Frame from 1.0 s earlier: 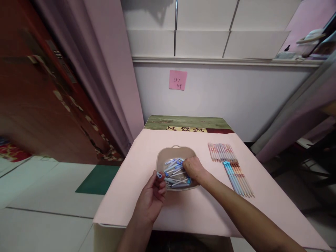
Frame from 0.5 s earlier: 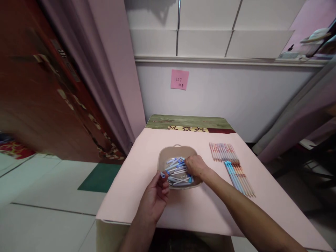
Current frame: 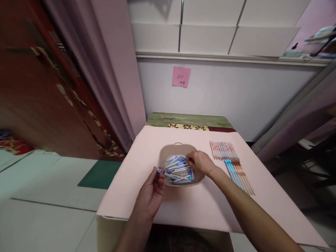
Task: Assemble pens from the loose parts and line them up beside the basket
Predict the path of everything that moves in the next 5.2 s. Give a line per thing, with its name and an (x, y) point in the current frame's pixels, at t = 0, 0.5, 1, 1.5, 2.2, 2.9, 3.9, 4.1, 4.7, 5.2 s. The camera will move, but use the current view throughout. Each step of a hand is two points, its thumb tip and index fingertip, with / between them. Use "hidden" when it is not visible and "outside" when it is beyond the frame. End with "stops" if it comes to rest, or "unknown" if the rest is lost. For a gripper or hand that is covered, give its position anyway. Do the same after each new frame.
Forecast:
light blue pen upper barrel with turquoise end: (160, 172) (164, 172) (168, 162) (172, 163) (176, 167) (178, 167) (174, 160) (175, 162) (175, 164) (168, 159)
left hand: (157, 171)/(159, 169) (161, 171)/(163, 170) (172, 163)/(171, 161) (177, 170)/(171, 158) (175, 164)/(175, 166) (176, 168)/(180, 166) (175, 162)/(172, 156) (176, 163)/(174, 157) (173, 162)/(174, 160) (164, 160)/(165, 156)
right hand: (191, 161)/(188, 163) (183, 168)/(183, 170) (179, 163)/(175, 165) (178, 169)/(177, 167) (179, 172)/(177, 167) (184, 166)/(182, 165) (185, 163)/(181, 163) (184, 165)/(181, 165) (186, 170)/(184, 167) (193, 158)/(190, 155)

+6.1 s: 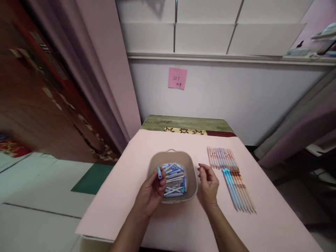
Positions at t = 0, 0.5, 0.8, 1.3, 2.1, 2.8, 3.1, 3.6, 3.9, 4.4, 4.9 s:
light blue pen upper barrel with turquoise end: (160, 173) (158, 170) (162, 174) (169, 176) (143, 175) (148, 178) (150, 178) (146, 178) (146, 178) (145, 181) (144, 181)
left hand: (160, 171)/(162, 170) (159, 169)/(161, 169) (162, 172)/(166, 170) (168, 175)/(173, 173) (143, 174)/(147, 169) (146, 179)/(149, 174) (148, 178)/(150, 174) (145, 178)/(146, 177) (146, 178)/(147, 175) (142, 180)/(144, 180) (142, 181)/(143, 178)
right hand: (202, 169)/(200, 166) (197, 173)/(194, 167) (198, 174)/(194, 168) (198, 173)/(194, 168) (199, 174)/(193, 169) (199, 175)/(194, 170) (198, 175)/(194, 170) (197, 175)/(197, 167) (201, 161)/(200, 157) (179, 165)/(176, 169) (165, 176)/(165, 179)

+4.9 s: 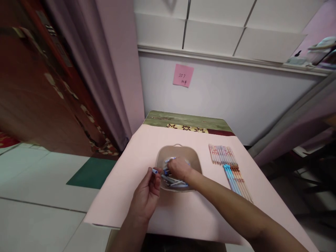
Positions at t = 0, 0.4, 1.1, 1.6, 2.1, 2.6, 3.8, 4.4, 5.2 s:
light blue pen upper barrel with turquoise end: (155, 172) (155, 171) (154, 170) (158, 170) (167, 167) (167, 165) (166, 165) (171, 167) (173, 170)
white pen refill: hidden hidden hidden hidden (188, 164) (198, 166) (199, 173) (212, 177) hidden
left hand: (152, 172)/(154, 169) (153, 171)/(155, 169) (154, 171)/(156, 168) (158, 172)/(160, 170) (168, 168)/(171, 165) (169, 166)/(170, 163) (166, 165)/(168, 162) (170, 167)/(172, 164) (172, 170)/(174, 166)
right hand: (171, 169)/(171, 172) (180, 150)/(179, 147) (174, 164)/(173, 164) (174, 164)/(172, 163) (180, 168)/(181, 172) (193, 165)/(189, 166) (199, 172)/(197, 174) (218, 181)/(214, 176) (188, 182)/(191, 163)

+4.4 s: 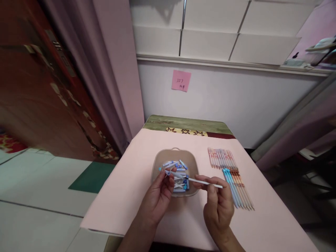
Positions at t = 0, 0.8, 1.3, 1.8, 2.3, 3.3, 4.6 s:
light blue pen upper barrel with turquoise end: (166, 172) (168, 175) (171, 178) (163, 176) (166, 177) (166, 178) (171, 175)
pale blue pen lower barrel: hidden (182, 180) (196, 178) (189, 187) (184, 186) (181, 186) (189, 191)
left hand: (165, 172)/(167, 168) (167, 175)/(169, 171) (172, 177)/(175, 175) (166, 175)/(169, 175) (175, 179)/(175, 178) (176, 180)/(172, 174) (180, 181)/(177, 181)
right hand: (211, 187)/(208, 181) (183, 188)/(185, 168) (194, 181)/(192, 175) (189, 190)/(186, 183) (186, 188)/(183, 181) (185, 189)/(184, 184) (188, 191)/(191, 193)

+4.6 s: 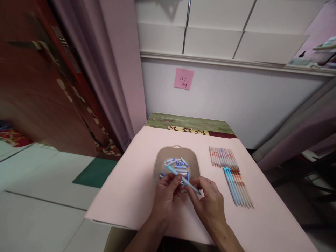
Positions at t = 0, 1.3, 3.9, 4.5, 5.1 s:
light blue pen upper barrel with turquoise end: (173, 171) (184, 166) (199, 146) stops
pale blue pen lower barrel: (191, 186) (195, 177) (208, 163) stops
left hand: (181, 176)/(179, 176) (194, 170)/(192, 175) (177, 159)/(178, 158) (183, 173)/(184, 179) unknown
right hand: (189, 186)/(192, 189) (195, 179)/(196, 182) (207, 156)/(203, 161) stops

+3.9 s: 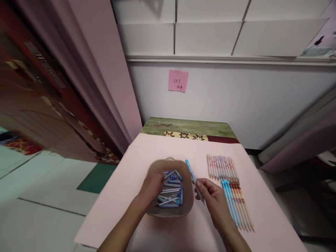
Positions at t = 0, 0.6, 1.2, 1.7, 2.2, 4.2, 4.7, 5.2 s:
light blue pen upper barrel with turquoise end: (190, 167) (191, 166) (191, 166) (190, 169) (170, 176) (191, 170) (177, 172) (166, 173)
pale blue pen lower barrel: (198, 190) (200, 189) (199, 189) (199, 191) (180, 198) (196, 192) (184, 190) (174, 188)
small purple-blue pen clip: hidden hidden hidden (175, 163) (164, 164) hidden hidden hidden
small light blue pen clip: hidden hidden hidden hidden hidden hidden (167, 164) (161, 166)
left hand: (167, 180)/(168, 179) (173, 196)/(175, 202) unknown
right hand: (197, 182)/(193, 186) (198, 181)/(195, 185) (197, 181)/(194, 185) (196, 184)/(193, 189) (177, 193)/(178, 198) (194, 185)/(191, 184) (182, 189)/(181, 190) (174, 190)/(172, 188)

